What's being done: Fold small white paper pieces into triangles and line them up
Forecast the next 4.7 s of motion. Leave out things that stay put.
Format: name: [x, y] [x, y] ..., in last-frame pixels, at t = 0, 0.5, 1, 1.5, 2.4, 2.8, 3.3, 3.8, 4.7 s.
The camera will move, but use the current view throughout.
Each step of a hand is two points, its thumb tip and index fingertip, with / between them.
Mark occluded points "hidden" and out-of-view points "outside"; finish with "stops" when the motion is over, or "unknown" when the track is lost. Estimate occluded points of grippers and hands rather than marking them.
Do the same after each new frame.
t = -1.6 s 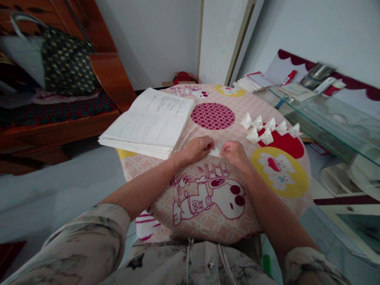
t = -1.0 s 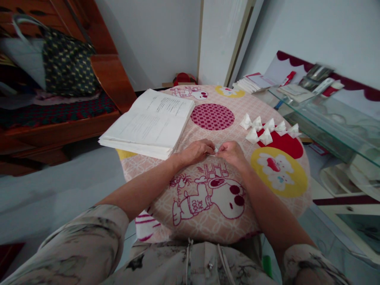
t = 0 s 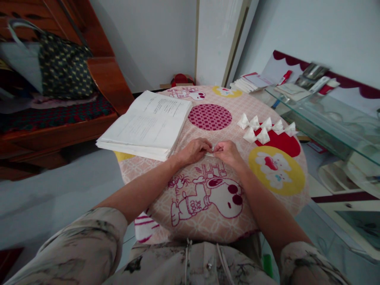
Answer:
small white folded paper: [211, 153] [211, 153] [211, 151] [214, 152] [213, 150] [216, 147] [216, 146] [216, 146] [212, 143]
left hand: [206, 151]/[212, 154] [210, 155]/[211, 151] [196, 149]/[207, 145] [209, 156]/[212, 156] [213, 153]/[204, 157] [210, 140]/[207, 152] [217, 152]/[218, 141] [218, 153]/[218, 141] [208, 148]/[208, 150]
right hand: [215, 154]/[214, 155] [215, 155]/[213, 154] [216, 156]/[217, 152] [218, 156]/[221, 156] [217, 155]/[218, 160] [221, 153]/[224, 158] [220, 153]/[220, 155] [220, 152]/[218, 155] [212, 153]/[214, 150]

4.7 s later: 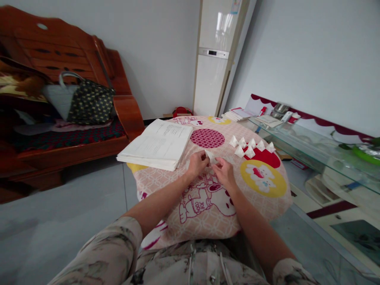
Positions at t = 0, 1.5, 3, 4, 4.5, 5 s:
small white folded paper: [211, 157] [212, 164] [214, 166] [211, 168] stops
left hand: [208, 161]/[208, 162] [216, 159]/[213, 163] [215, 163]/[212, 169] [215, 162]/[211, 167] [210, 159]/[207, 164] [212, 160]/[209, 164]
right hand: [211, 165]/[212, 163] [217, 164]/[213, 163] [219, 163]/[221, 166] [215, 164]/[216, 169] [211, 167]/[212, 173] [210, 168]/[211, 174]

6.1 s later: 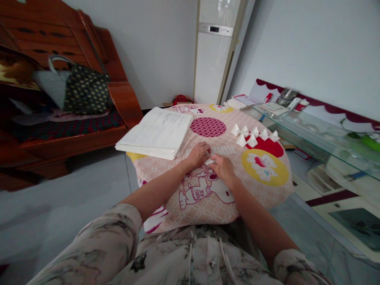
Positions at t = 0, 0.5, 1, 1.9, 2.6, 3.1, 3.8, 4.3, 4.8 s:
left hand: [209, 156]/[210, 155] [206, 165]/[207, 167] [210, 172]/[212, 166] [209, 171]/[211, 168] [210, 167]/[209, 170] [209, 166]/[211, 163] [205, 160]/[207, 162] [205, 157]/[204, 160] [206, 156]/[201, 160]
right hand: [210, 165]/[211, 163] [212, 167]/[213, 171] [217, 163]/[210, 161] [218, 159]/[213, 159] [216, 160]/[216, 163] [215, 164]/[211, 164] [215, 161]/[214, 165] stops

